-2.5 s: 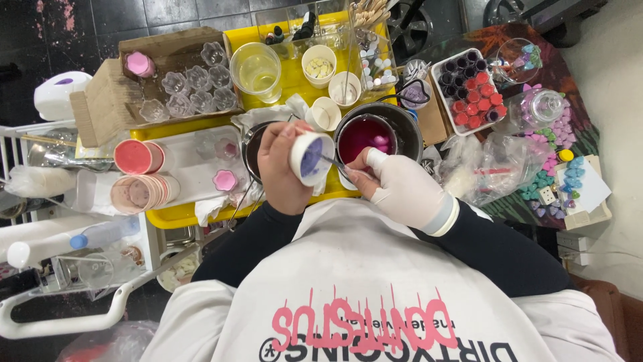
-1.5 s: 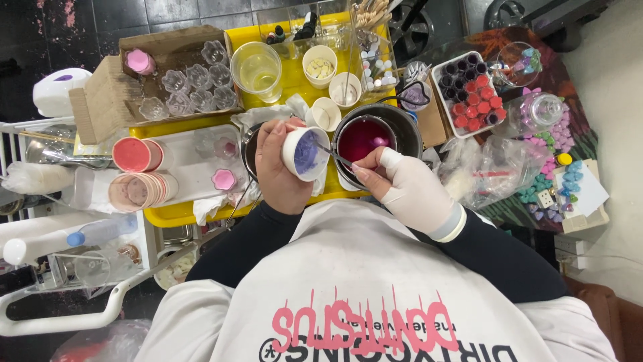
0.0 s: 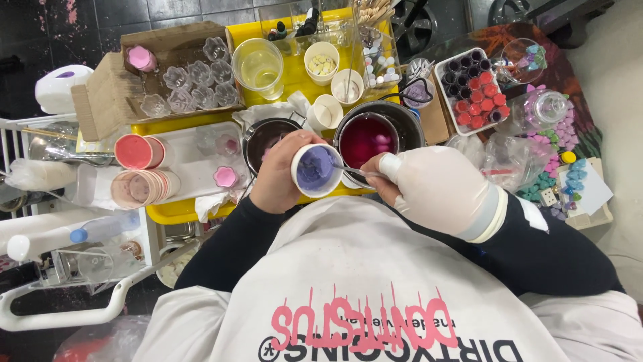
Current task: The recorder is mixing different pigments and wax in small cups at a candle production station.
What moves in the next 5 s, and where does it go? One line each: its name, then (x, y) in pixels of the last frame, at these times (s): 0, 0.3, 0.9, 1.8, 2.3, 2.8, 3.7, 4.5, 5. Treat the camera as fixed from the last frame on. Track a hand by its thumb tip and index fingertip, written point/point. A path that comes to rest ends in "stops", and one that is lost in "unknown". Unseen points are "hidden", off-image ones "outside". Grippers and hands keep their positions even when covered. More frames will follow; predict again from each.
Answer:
white paper cup with purple wax: (316, 169) (324, 151) (362, 139) (363, 128) (338, 129) (328, 125) (316, 137) (318, 134) (330, 138)
metal spatula with white wrapped handle: (370, 175) (378, 167) (408, 156) (415, 155) (411, 162) (386, 168) (385, 154) (434, 137) (411, 151)
left hand: (307, 136)/(321, 145) (303, 124)/(322, 126) (365, 121)/(363, 113) (367, 120)/(368, 99) (337, 119)/(334, 108) (293, 103)/(317, 104) (279, 115)/(307, 118) (282, 116)/(308, 118) (299, 120)/(320, 119)
right hand: (370, 184)/(373, 174) (379, 177)/(381, 165) (406, 160)/(409, 156) (422, 170)/(427, 158) (414, 178)/(422, 166) (384, 185)/(387, 172) (388, 169)/(384, 161) (462, 142)/(464, 133) (422, 165)/(426, 155)

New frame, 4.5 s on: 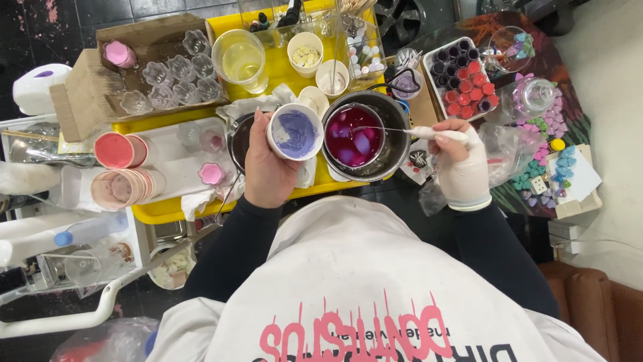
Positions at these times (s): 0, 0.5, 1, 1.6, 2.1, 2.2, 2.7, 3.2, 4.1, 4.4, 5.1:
white paper cup with purple wax: (294, 132) (307, 135) (310, 134) (307, 135) (306, 136) (305, 137) (303, 139) (298, 132) (307, 130) (308, 121) (310, 140)
metal spatula with white wrapped handle: (414, 132) (392, 147) (414, 141) (412, 133) (399, 127) (392, 130) (401, 158) (404, 125) (341, 177) (334, 161) (327, 163)
left hand: (256, 114)/(283, 115) (274, 118)/(296, 116) (276, 117)/(301, 116) (275, 120)/(294, 114) (273, 121)/(292, 117) (270, 120)/(292, 119) (267, 121)/(290, 122) (262, 117)/(287, 115) (284, 114)/(295, 92) (265, 99)/(295, 92) (288, 114)/(303, 112)
right hand: (442, 137)/(444, 127) (403, 160)/(406, 151) (432, 142)/(431, 138) (432, 114)/(431, 119) (421, 122)/(421, 118) (407, 139)/(409, 127) (412, 175)/(409, 170) (416, 132)/(421, 125) (335, 202)/(344, 197) (323, 183)/(331, 183) (313, 175)/(324, 178)

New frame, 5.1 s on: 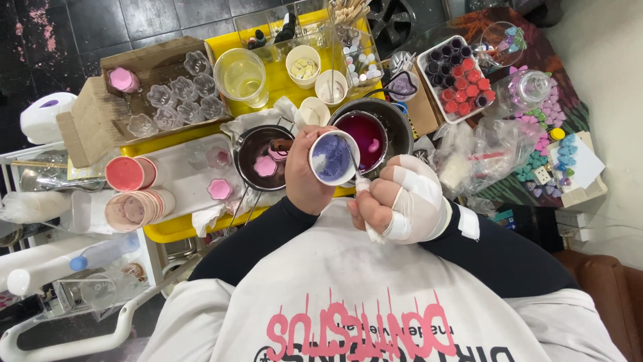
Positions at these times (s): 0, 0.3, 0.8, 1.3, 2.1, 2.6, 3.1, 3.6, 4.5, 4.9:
white paper cup with purple wax: (333, 158) (334, 159) (335, 174) (327, 168) (324, 161) (328, 158) (333, 173) (342, 187) (344, 132) (360, 137)
metal spatula with white wrapped handle: (362, 184) (354, 190) (372, 170) (368, 148) (346, 193) (361, 190) (376, 174) (367, 148) (422, 141) (415, 141)
left hand: (310, 134)/(325, 131) (338, 153)/(332, 138) (315, 151)/(328, 151) (306, 146)/(321, 146) (295, 137)/(312, 136) (306, 135)/(323, 132) (343, 171)/(338, 147) (359, 186)/(357, 166) (339, 111)/(343, 112) (362, 123)/(359, 114)
right hand: (347, 196)/(361, 200) (339, 202)/(358, 208) (353, 162)/(371, 170) (370, 131)/(378, 144) (331, 218)/(351, 219) (350, 214)/(367, 211) (370, 170)/(384, 174) (372, 128)/(380, 136) (443, 136)/(442, 143) (439, 124)/(438, 129)

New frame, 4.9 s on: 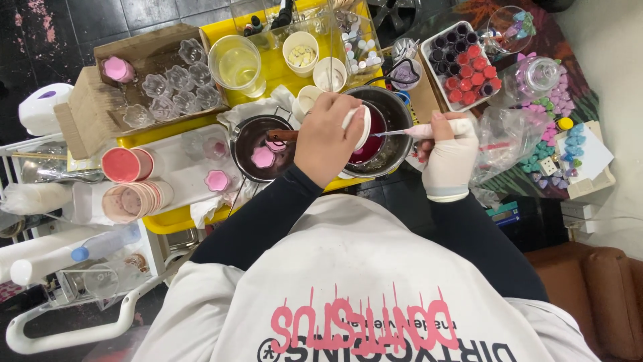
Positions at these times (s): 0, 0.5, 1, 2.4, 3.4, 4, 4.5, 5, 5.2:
white paper cup with purple wax: (357, 127) (360, 118) (341, 116) (297, 143) (307, 141) (312, 131) (331, 126) (329, 130) (323, 133)
metal spatula with white wrapped handle: (414, 131) (409, 130) (386, 135) (413, 120) (408, 144) (421, 136) (389, 162) (358, 172) (348, 179)
left hand: (359, 113)/(356, 103) (371, 120)/(368, 120) (333, 95)/(343, 92) (269, 115)/(294, 108) (278, 117)/(307, 111) (281, 115)/(311, 97) (304, 113)/(321, 103) (293, 117)/(314, 107) (286, 121)/(305, 109)
right hand: (439, 114)/(438, 119) (426, 113)/(427, 120) (388, 149)/(395, 136) (425, 110)/(427, 110) (413, 158)/(418, 149) (433, 149)/(441, 146) (395, 172)/(406, 171) (355, 189)/(356, 195) (345, 193)/(350, 203)

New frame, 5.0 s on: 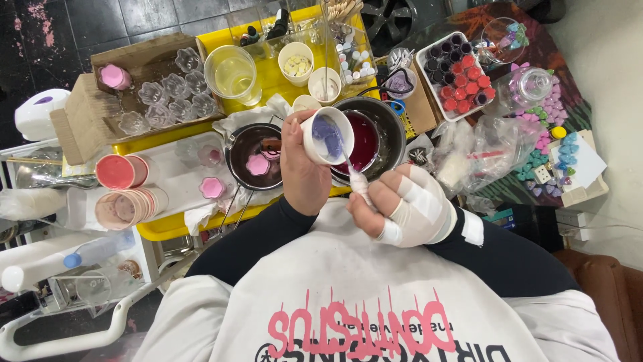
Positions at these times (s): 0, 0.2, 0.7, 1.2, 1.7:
white paper cup with purple wax: (328, 137) (322, 140) (321, 140) (322, 144) (319, 149)
metal spatula with white wrapped handle: (357, 179) (347, 185) (353, 177) (344, 184) (348, 186)
left hand: (293, 124)/(313, 114) (285, 127)/(304, 116) (284, 129)/(304, 120) stops
right hand: (353, 195)/(354, 201) (344, 199)/(348, 210) (346, 190)/(355, 195) (334, 198)/(349, 208) (343, 200)/(356, 209)

